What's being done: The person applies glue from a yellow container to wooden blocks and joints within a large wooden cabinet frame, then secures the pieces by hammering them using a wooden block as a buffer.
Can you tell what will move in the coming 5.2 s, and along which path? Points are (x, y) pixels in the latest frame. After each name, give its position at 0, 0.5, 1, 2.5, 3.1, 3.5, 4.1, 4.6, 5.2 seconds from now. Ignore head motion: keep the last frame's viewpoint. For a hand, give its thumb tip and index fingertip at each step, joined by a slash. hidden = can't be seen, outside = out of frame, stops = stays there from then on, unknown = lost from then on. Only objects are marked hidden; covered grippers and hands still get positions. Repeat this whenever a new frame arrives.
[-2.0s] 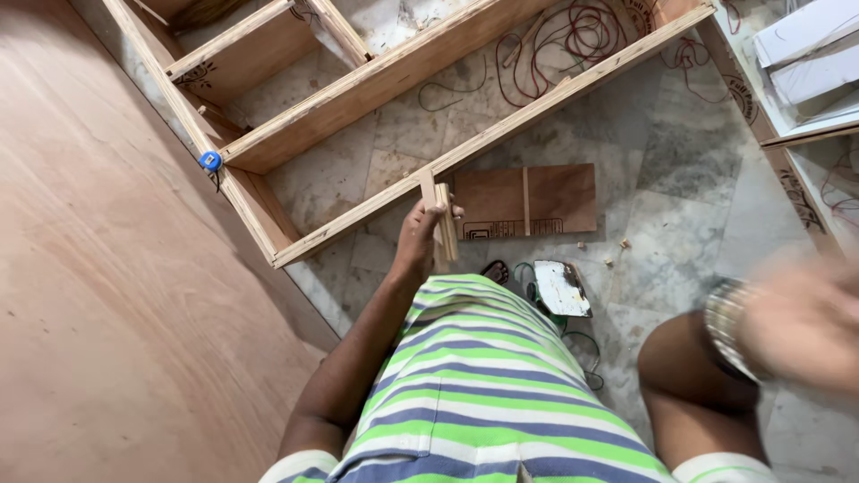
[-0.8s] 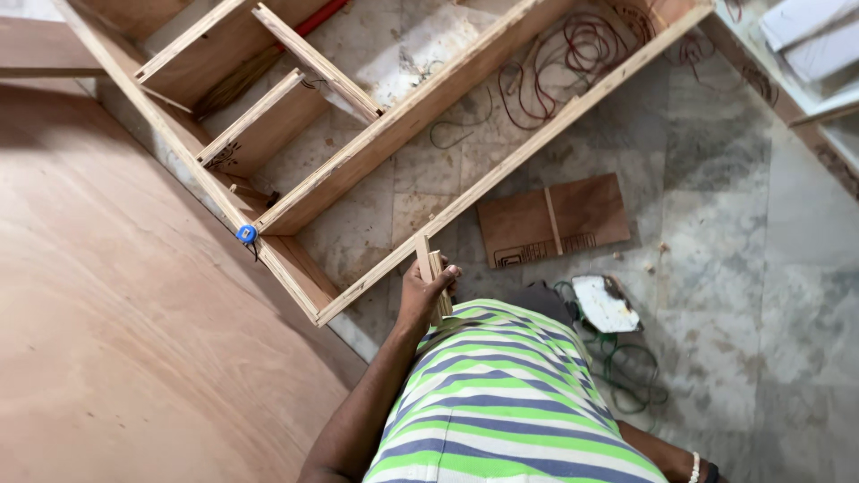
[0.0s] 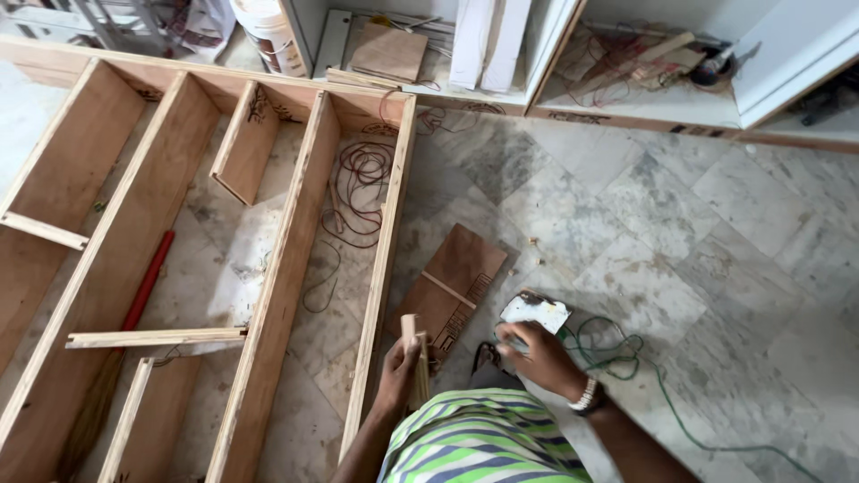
small wooden block: (423, 368) (401, 343) (350, 435) outside (79, 463) (124, 426) (10, 443) (35, 351) (64, 267)
small wooden block: (409, 346) (404, 370) (346, 459) outside outside (105, 441) (21, 454) (39, 367) (53, 272)
left hand: (419, 339)/(431, 339) (401, 334)/(416, 328) (327, 452)/(346, 421) outside/(206, 482) (66, 478)/(83, 453) (106, 433)/(128, 412) (23, 446)/(33, 418) (59, 354)/(45, 337) (67, 259)/(69, 261)
right hand: (501, 349)/(502, 333) (408, 319)/(403, 314) (326, 408)/(323, 406) outside outside (60, 477)/(10, 461) (3, 448)/outside (24, 345)/(20, 328) (245, 208)/(243, 207)

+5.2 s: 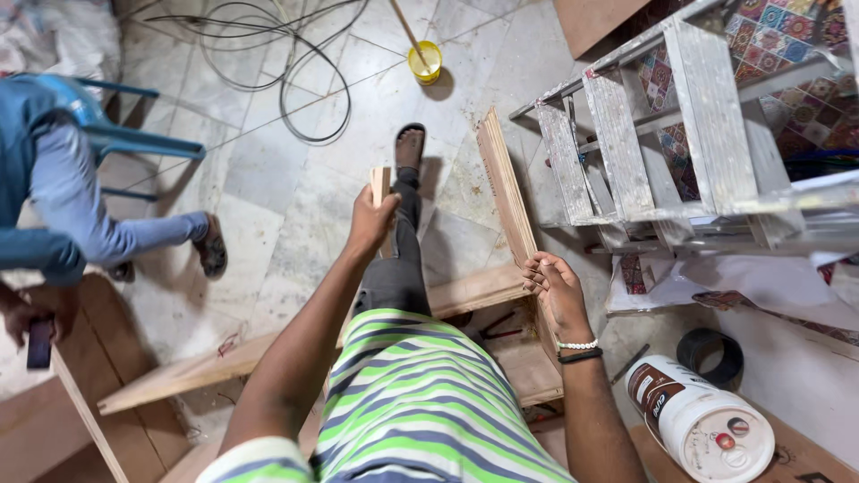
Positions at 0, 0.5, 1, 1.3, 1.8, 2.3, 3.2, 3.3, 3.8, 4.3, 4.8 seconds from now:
small wooden block: (385, 199) (413, 196) (398, 244) (387, 276) outside outside outside outside outside outside outside
small wooden block: (376, 196) (407, 191) (392, 241) (382, 275) outside outside outside outside outside outside outside
yellow glue container: (425, 62) (425, 62) (479, 201) (445, 260) outside outside outside outside outside outside outside
long wooden glue stick: (407, 30) (407, 30) (343, 168) (304, 252) outside outside outside outside outside outside outside
left hand: (395, 195)/(390, 196) (424, 188)/(416, 188) (449, 197)/(448, 188) (398, 277)/(386, 260) outside outside outside outside outside outside outside
right hand: (546, 264)/(537, 259) (496, 249)/(501, 237) (498, 201)/(507, 193) (458, 261)/(461, 242) (337, 477)/(314, 458) outside outside outside outside outside outside

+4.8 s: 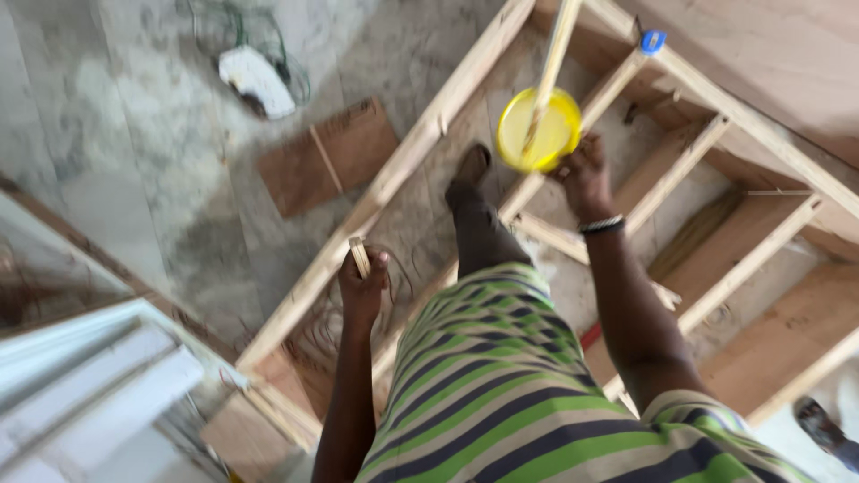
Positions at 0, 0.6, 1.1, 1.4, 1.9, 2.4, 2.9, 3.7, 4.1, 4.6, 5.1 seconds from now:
small wooden block: (362, 259) outside outside outside outside outside outside outside (697, 35) (673, 52) hidden
small wooden block: (357, 260) outside outside outside outside outside outside outside (711, 28) (684, 45) hidden
yellow glue container: (538, 130) outside outside outside outside outside outside (674, 48) (658, 85) (642, 103) hidden
long wooden glue stick: (554, 56) outside outside outside outside (728, 63) (602, 105) (570, 108) (550, 97) (547, 126) hidden
left hand: (384, 255)/(379, 258) outside outside outside outside outside outside (696, 7)/(698, 1) (684, 54)/(685, 53) (661, 72)/(658, 66) (590, 60)/(589, 51)
right hand: (564, 148)/(572, 137) (677, 18)/outside outside outside outside outside (627, 74)/(638, 84) (572, 99)/(580, 108) (544, 102)/(546, 101) (526, 133)/(524, 132) (529, 198)/(516, 202)

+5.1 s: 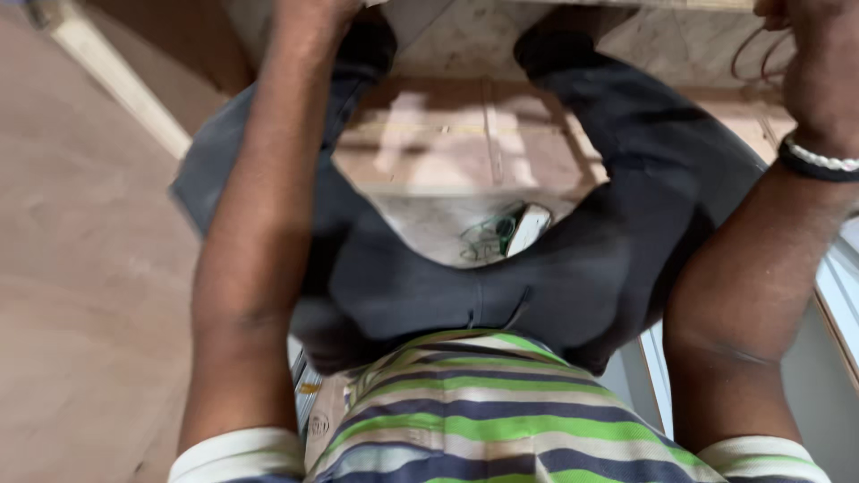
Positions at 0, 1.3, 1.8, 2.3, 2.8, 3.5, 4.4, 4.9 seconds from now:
small wooden block: hidden outside (30, 23) (156, 87) (100, 117) stops
long wooden glue stick: hidden outside outside outside outside outside (671, 13) outside
right hand: (810, 6)/(802, 11) outside outside outside outside (718, 42)/outside (671, 45)/outside (656, 24)/outside

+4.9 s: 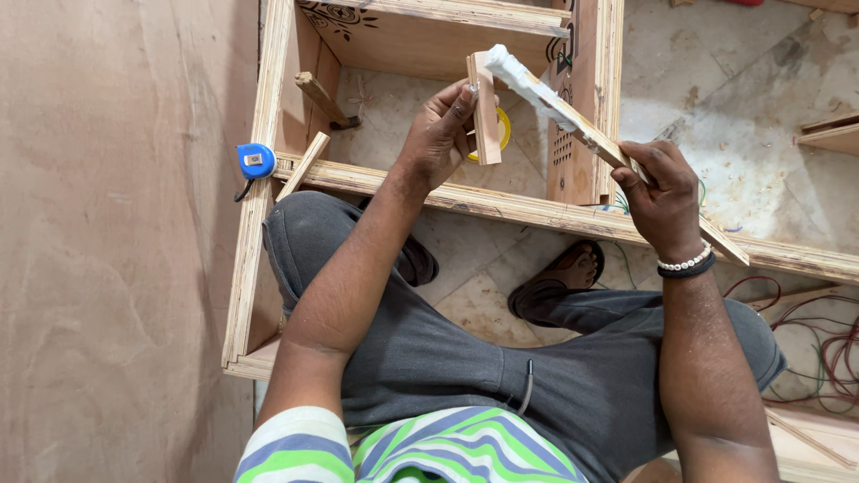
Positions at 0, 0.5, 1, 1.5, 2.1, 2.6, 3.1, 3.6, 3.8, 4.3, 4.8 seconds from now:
small wooden block: (485, 107) (469, 97) (457, 90) (450, 86) (466, 98) (485, 115) (486, 113) (443, 81) (459, 99) (481, 121) (433, 79)
long wooden glue stick: (612, 153) (623, 157) (617, 174) (613, 179) (610, 170) (619, 151) (610, 161) (592, 195) (593, 176) (597, 162) (595, 188)
left hand: (464, 91)/(489, 87) (449, 81)/(479, 68) (436, 73)/(468, 57) (427, 70)/(458, 57) (444, 81)/(475, 71) (470, 95)/(490, 94) (470, 93)/(490, 92) (421, 66)/(449, 52) (438, 81)/(467, 70) (464, 98)/(487, 97) (407, 67)/(440, 51)
right hand: (611, 169)/(621, 144) (616, 171)/(627, 145) (609, 184)/(617, 157) (603, 195)/(611, 165) (605, 183)/(613, 156) (614, 164)/(628, 141) (605, 173)/(613, 150) (586, 207)/(589, 182) (593, 191)/(597, 169) (593, 179)/(605, 158) (593, 201)/(600, 177)

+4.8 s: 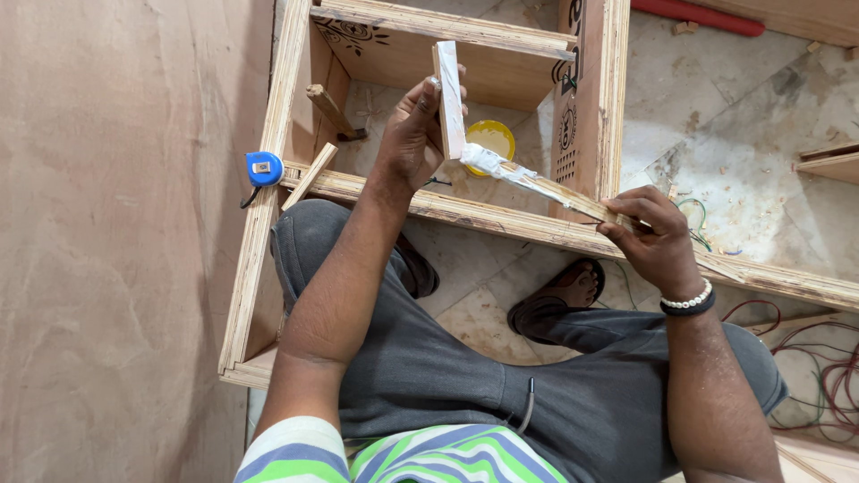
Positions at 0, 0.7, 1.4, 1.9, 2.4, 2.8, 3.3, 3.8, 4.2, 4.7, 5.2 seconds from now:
small wooden block: (450, 101) (457, 104) (488, 128) (504, 146) (492, 133) (465, 112) (468, 112) (482, 136) (470, 131) (465, 131) (442, 109)
long wooden glue stick: (601, 215) (588, 210) (597, 185) (607, 174) (582, 190) (579, 209) (581, 209) (588, 175) (583, 191) (590, 204) (587, 215)
left hand: (426, 88)/(458, 74) (436, 89)/(467, 78) (469, 113)/(495, 108) (491, 127)/(508, 125) (476, 119)/(494, 114) (446, 98)/(472, 88) (450, 100)/(473, 92) (473, 118)/(486, 109) (456, 107)/(472, 113) (460, 101)/(451, 121) (423, 90)/(436, 115)
right hand: (598, 228)/(607, 205) (585, 226)/(594, 205) (597, 204)/(611, 184) (607, 193)/(621, 178) (583, 212)/(593, 190) (579, 225)/(586, 203) (583, 226)/(588, 204) (605, 198)/(592, 192) (595, 206)/(590, 199) (590, 209)/(589, 201) (588, 218)/(584, 212)

